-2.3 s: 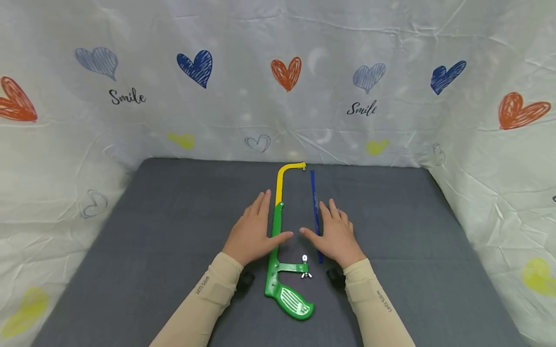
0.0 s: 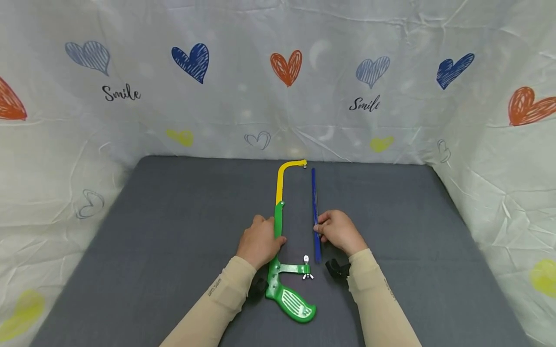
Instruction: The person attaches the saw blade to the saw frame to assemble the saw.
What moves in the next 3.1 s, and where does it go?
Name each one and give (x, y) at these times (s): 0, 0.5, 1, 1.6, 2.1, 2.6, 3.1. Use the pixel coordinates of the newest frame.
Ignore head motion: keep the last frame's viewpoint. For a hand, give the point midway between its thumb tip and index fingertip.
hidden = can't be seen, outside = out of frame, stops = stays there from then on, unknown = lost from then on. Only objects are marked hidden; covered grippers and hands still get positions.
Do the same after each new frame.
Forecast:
left hand: (263, 227) (262, 227) (263, 227) (263, 225) (263, 225) (263, 226) (269, 199)

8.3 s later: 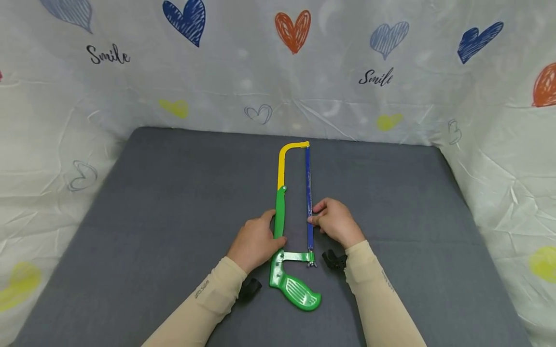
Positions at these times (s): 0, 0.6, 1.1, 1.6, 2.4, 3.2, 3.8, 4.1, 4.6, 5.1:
right hand: (294, 215) (299, 252) (292, 265) (293, 263) (299, 262) (294, 264) (300, 264) (297, 264) (295, 263) (301, 260)

